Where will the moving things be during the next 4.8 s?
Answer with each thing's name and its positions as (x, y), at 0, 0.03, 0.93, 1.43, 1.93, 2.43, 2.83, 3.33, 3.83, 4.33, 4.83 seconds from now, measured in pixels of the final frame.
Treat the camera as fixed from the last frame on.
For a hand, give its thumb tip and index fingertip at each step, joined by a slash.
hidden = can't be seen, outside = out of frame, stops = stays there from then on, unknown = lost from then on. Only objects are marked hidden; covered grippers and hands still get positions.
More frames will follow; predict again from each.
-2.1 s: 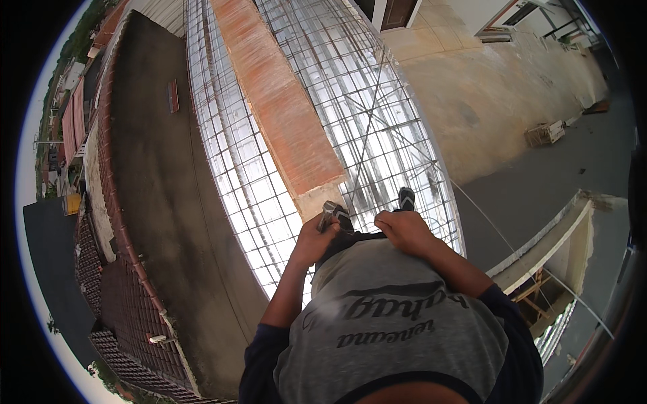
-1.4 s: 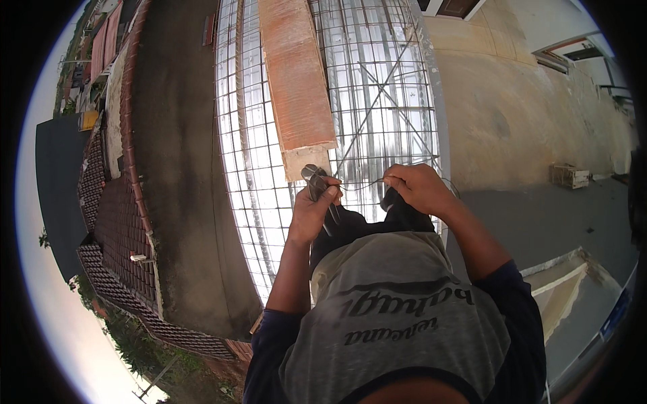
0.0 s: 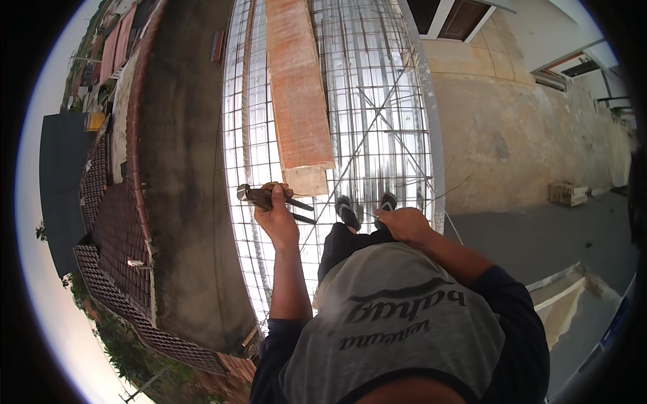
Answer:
black-handled steel pincers: (271, 202) (274, 200) (329, 174) (286, 158) (277, 182) (290, 163) (299, 139) (305, 135) (312, 131) stops
thin tie wire: (430, 201) (430, 210) (364, 179) (346, 143) (392, 160) (395, 137) (383, 145) (375, 151) (368, 141) stops
left hand: (278, 186)/(281, 185) (279, 184)/(282, 184) (343, 163)/(344, 162) (301, 162)/(303, 159) (283, 182)/(280, 176) (295, 168)/(288, 161) (302, 143)/(294, 139) (306, 137)/(298, 131) (352, 126)/(351, 127) (363, 132)/(364, 133) (365, 133)/(366, 134)
right hand: (390, 221)/(381, 211) (389, 229)/(379, 220) (375, 186)/(370, 183) (362, 152)/(362, 153) (391, 166)/(396, 167) (394, 137)/(397, 139) (381, 146)/(383, 148) (375, 152)/(377, 155) (370, 142)/(371, 145) stops

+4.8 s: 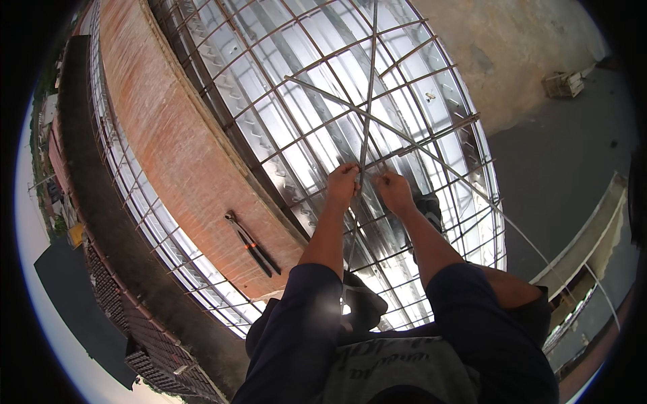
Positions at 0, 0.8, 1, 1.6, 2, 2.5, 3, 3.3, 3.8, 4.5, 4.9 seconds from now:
black-handled steel pincers: (249, 241) (249, 241) (249, 241) (249, 241) (249, 241) (241, 236) (266, 202) (337, 157) (402, 169) (394, 172) (386, 177)
thin tie wire: (369, 174) (367, 176) (368, 176) (368, 166) (363, 181) (363, 179) (369, 179) (373, 180) (379, 180) stops
left hand: (356, 168)/(357, 167) (362, 174)/(360, 167) (363, 178)/(362, 169) (366, 172)/(363, 168) (361, 174)/(362, 167) (249, 217)/(229, 222) (274, 194)/(271, 195) (335, 182)/(334, 183) (385, 195)/(388, 194) (392, 191)/(395, 191) (393, 191)/(397, 191)
right hand: (378, 180)/(380, 181) (377, 182)/(379, 185) (374, 184)/(377, 185) (376, 158)/(379, 157) (365, 190)/(365, 188) (361, 195)/(364, 190) (296, 229)/(298, 200) (360, 179)/(358, 173) (423, 179)/(422, 174) (410, 180)/(413, 175) (407, 186)/(409, 174)

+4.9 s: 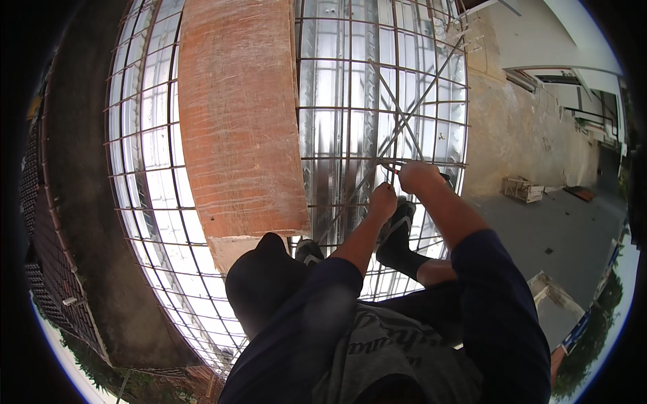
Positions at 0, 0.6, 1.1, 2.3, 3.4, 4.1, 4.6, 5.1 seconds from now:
black-handled steel pincers: (400, 171) (402, 173) (402, 179) (395, 189) (405, 174) (405, 184) (407, 184) (397, 189)
left hand: (392, 187)/(392, 189) (391, 187)/(391, 189) (382, 182)/(382, 182) (404, 200)/(407, 196) (415, 184)/(419, 172) (410, 193)/(414, 179) (400, 183)/(408, 166) (387, 167)/(386, 178)
right hand: (413, 184)/(415, 177) (412, 187)/(412, 182) (402, 188)/(408, 198) (398, 220)/(401, 224) (420, 193)/(427, 188) (419, 208)/(420, 205) (417, 205)/(418, 203) (405, 204)/(399, 212)

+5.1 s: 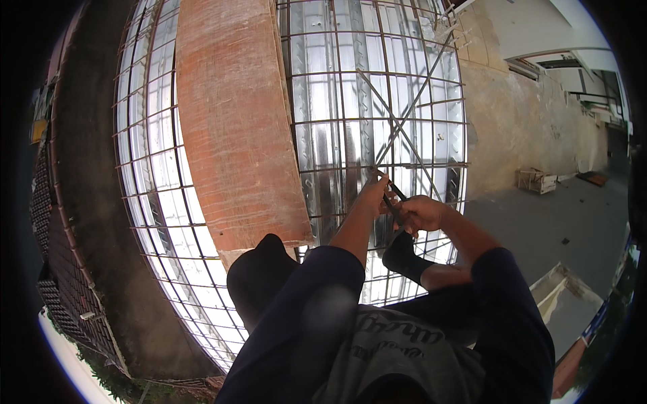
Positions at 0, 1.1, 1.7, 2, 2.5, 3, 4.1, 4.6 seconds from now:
black-handled steel pincers: (391, 196) (216, 157) (226, 157) (224, 154) (210, 164) (247, 120) (247, 120) hidden
thin tie wire: hidden (454, 139) (514, 190) (466, 179) (415, 164) (394, 158) (405, 136) (404, 134)
left hand: (383, 175)/(383, 185) (228, 139)/(214, 138) (250, 167)/(214, 150) (243, 172)/(207, 153) (213, 177)/(191, 162) (309, 100)/(308, 91) (404, 131)/(396, 138) (391, 108)/(388, 107)
right hand: (400, 210)/(396, 218) (484, 147)/(480, 158) (537, 230)/(537, 245) (479, 183)/(478, 190) (423, 169)/(422, 168) (400, 163)/(398, 165) (417, 143)/(410, 142) (415, 146)/(411, 146)

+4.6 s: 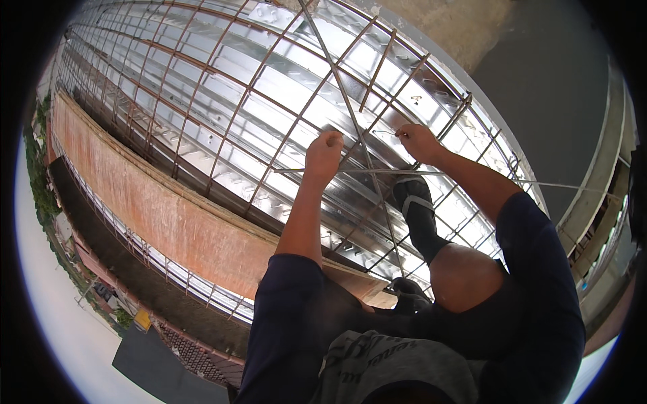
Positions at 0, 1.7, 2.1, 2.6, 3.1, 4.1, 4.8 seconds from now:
thin tie wire: (380, 132) (339, 76) (336, 74) (347, 73) (336, 70) stops
left hand: (341, 140)/(339, 135) (323, 82)/(324, 80) (326, 75)/(326, 70) (321, 84)/(323, 80) (322, 72)/(324, 71) stops
right hand: (402, 135)/(398, 135) (353, 80)/(355, 84) (347, 76)/(349, 80) (374, 68)/(377, 70) (348, 68)/(349, 68) stops

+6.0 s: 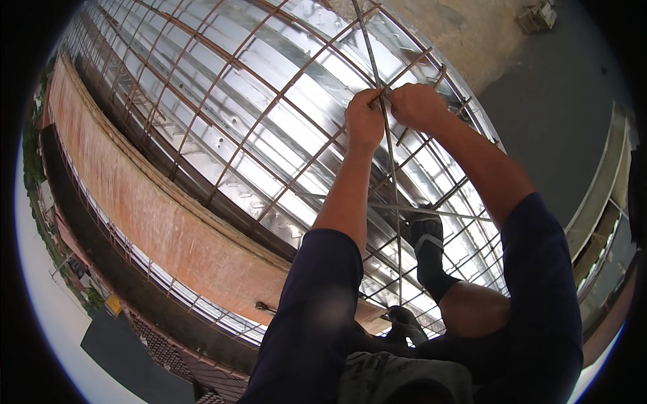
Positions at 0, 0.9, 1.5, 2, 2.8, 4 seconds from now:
black-handled steel pincers: (269, 310) (271, 314) (252, 292) (474, 124) (433, 90) (423, 97)
thin tie wire: (385, 92) hidden hidden hidden (383, 92) (331, 90)
left hand: (373, 102)/(375, 90) (289, 306)/(273, 310) (271, 258)/(253, 252) (403, 121)/(399, 126) (382, 93)/(386, 102) (388, 116)/(376, 106)
right hand: (396, 105)/(400, 104) (398, 146)/(388, 118) (346, 280)/(329, 231) (477, 146)/(469, 126) (437, 103)/(422, 77) (439, 102)/(436, 103)

